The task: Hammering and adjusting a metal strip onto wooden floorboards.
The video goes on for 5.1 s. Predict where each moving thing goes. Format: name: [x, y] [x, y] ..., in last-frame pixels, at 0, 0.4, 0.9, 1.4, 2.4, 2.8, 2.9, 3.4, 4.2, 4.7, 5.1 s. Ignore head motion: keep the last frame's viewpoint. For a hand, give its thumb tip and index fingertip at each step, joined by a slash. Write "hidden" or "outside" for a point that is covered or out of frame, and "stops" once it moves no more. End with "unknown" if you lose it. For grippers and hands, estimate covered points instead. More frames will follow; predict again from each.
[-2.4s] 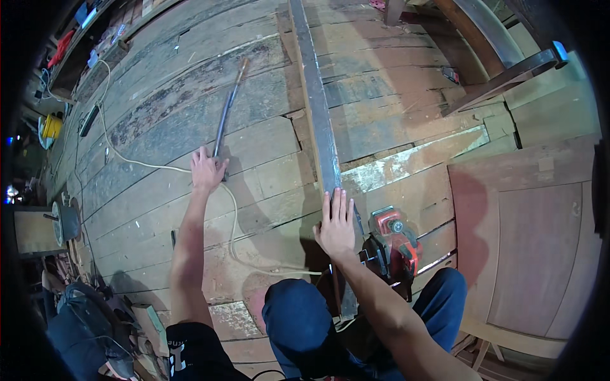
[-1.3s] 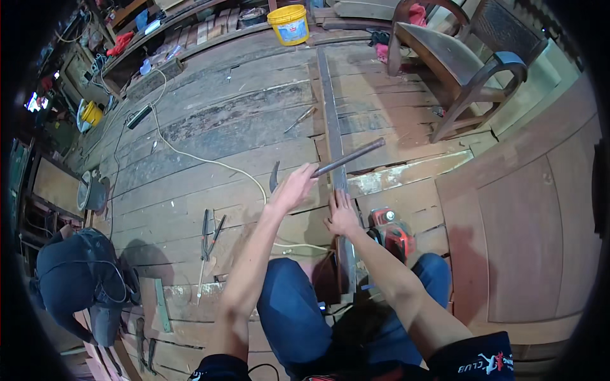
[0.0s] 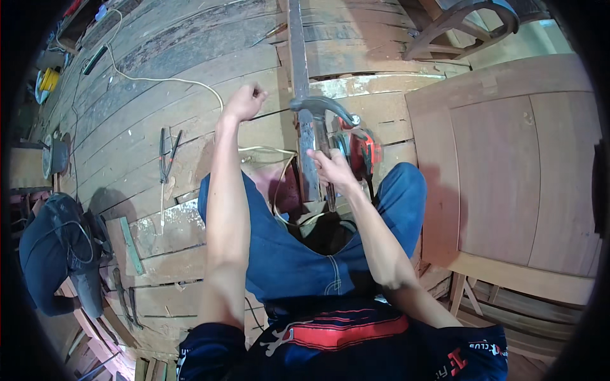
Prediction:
claw hammer with metal handle: [321, 133] [334, 159] [340, 172] [351, 164] [326, 165] [328, 128] [329, 125] [321, 118] [323, 124] [325, 121] [313, 140]
long dark wooden beam: [300, 81] [300, 81] [295, 106] [299, 95] [294, 86] stops
left hand: [267, 96]/[262, 95] [288, 98]/[280, 99] [306, 106]/[295, 103] [313, 111]/[306, 112] [279, 106]/[268, 106] [267, 109]/[255, 109] [265, 103]/[254, 104] [262, 98]/[253, 100] [266, 97]/[261, 100] [262, 99]/[256, 100] [267, 97]/[259, 97]
right hand: [315, 151]/[323, 170] [330, 174]/[337, 184] [335, 183]/[340, 195] [342, 174]/[342, 186] [330, 169]/[335, 186] [331, 137]/[333, 159] [331, 134]/[333, 157] [319, 126]/[323, 143] [323, 134]/[326, 150] [323, 130]/[328, 149] [314, 145]/[325, 161]

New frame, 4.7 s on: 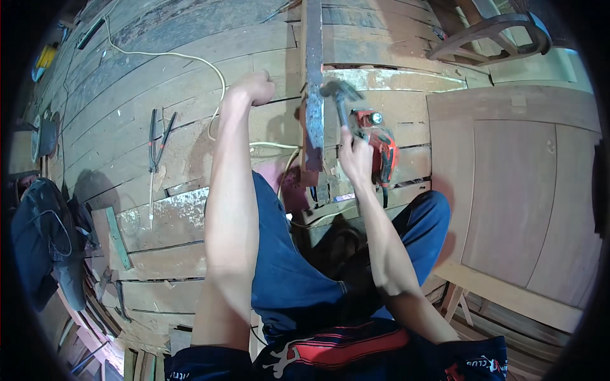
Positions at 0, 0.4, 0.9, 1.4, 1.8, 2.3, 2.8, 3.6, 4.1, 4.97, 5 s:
claw hammer with metal handle: [344, 119] [327, 138] [350, 131] [331, 143] [352, 146] [333, 139] [334, 135] [376, 130] [369, 132] [345, 136] [340, 135]
left hand: [272, 85]/[264, 86] [278, 84]/[268, 83] [288, 96]/[283, 92] [285, 90]/[277, 86] [294, 84]/[288, 82] [285, 87]/[277, 84] [286, 87]/[278, 83] [297, 142]/[303, 116] [285, 149]/[298, 121] [276, 92]/[266, 83] [276, 89]/[265, 82]
right hand: [342, 129]/[343, 150] [328, 144]/[337, 163] [351, 138]/[347, 160] [332, 150]/[338, 170] [353, 153]/[353, 174] [334, 146]/[334, 165] [331, 144]/[332, 157] [378, 136]/[365, 162] [372, 137]/[360, 161] [338, 146]/[337, 159] [333, 147]/[333, 159]

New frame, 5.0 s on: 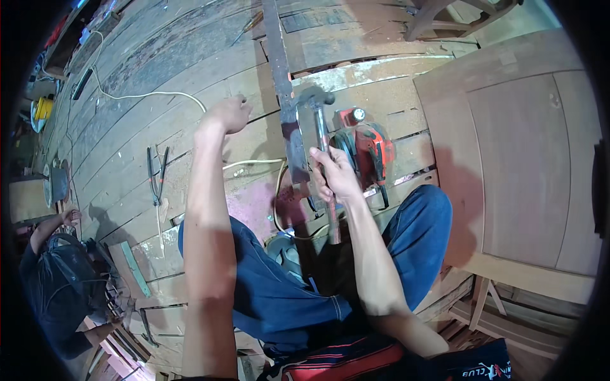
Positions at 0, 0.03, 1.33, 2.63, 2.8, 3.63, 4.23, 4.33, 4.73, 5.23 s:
claw hammer with metal handle: [322, 138] [319, 138] [312, 129] [309, 129] [310, 136] [311, 134] [312, 124] [311, 126] [313, 125] [309, 130]
left hand: [249, 107]/[241, 100] [248, 105]/[240, 100] [277, 108]/[275, 99] unknown
right hand: [316, 150]/[318, 163] [313, 152]/[316, 164] [311, 148]/[319, 148] [308, 148]/[316, 148] [311, 152]/[318, 153] [310, 150]/[318, 152] [310, 143]/[319, 146] [310, 144]/[318, 147] stops

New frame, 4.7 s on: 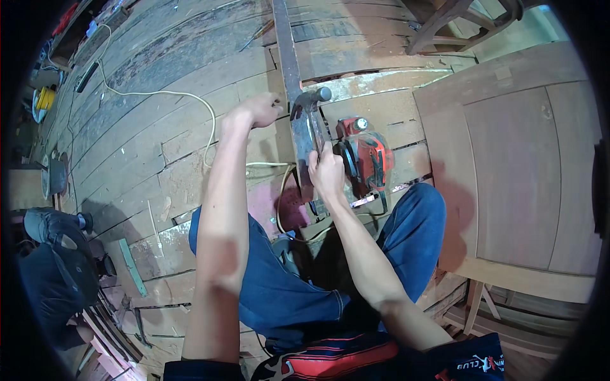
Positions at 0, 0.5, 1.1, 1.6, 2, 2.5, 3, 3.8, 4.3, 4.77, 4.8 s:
claw hammer with metal handle: [316, 133] [313, 138] [317, 141] [317, 138] [317, 142] [318, 136] [316, 136] [359, 126] stops
left hand: [278, 110]/[274, 102] [279, 109]/[277, 101] [278, 109]/[275, 101] [277, 109]/[274, 102] [277, 109]/[274, 101] [278, 108]/[275, 100] [278, 108]/[274, 101] [299, 135]/[289, 152] [289, 137]/[278, 147] [296, 194]/[309, 164] [294, 196]/[308, 166]
right hand: [314, 152]/[321, 155] [313, 157]/[321, 158] [316, 157]/[324, 159] [315, 155]/[323, 156] [315, 157]/[323, 160] [316, 154]/[325, 157] [316, 153]/[323, 157] [352, 130]/[352, 142] stops

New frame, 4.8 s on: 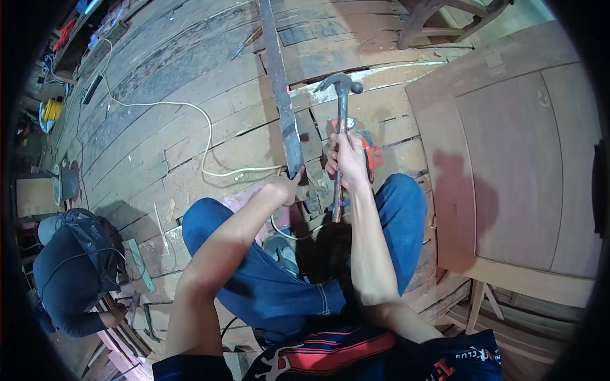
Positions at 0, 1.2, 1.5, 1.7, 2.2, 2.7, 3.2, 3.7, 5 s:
claw hammer with metal handle: [342, 130] [319, 171] [323, 170] [316, 171] [321, 167] [318, 163] [317, 170] [322, 162] [322, 167]
left hand: [288, 195]/[302, 166] [287, 118]/[292, 103] [293, 119]/[299, 101] unknown
right hand: [335, 134]/[336, 145] [320, 186]/[327, 182] [319, 182]/[329, 184] [317, 184]/[326, 184] [321, 182]/[331, 182] [315, 178]/[325, 179] [317, 180]/[325, 181] [321, 174]/[330, 178] [323, 178]/[332, 182]

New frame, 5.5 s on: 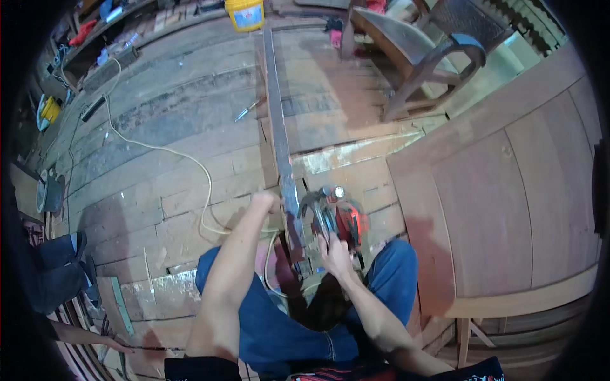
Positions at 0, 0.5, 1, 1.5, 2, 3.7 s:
claw hammer with metal handle: [322, 227] [322, 222] [320, 226] [319, 220] [314, 219] [296, 210]
left hand: [268, 208]/[273, 202] [272, 203]/[278, 198] [274, 200]/[281, 196] [306, 197]/[291, 198] [291, 199]/[286, 192] [278, 198]/[264, 200]
right hand: [317, 238]/[324, 240] [319, 234]/[326, 238] [316, 232]/[321, 236] [316, 215]/[319, 228] [311, 217]/[315, 224] [305, 235]/[297, 222]

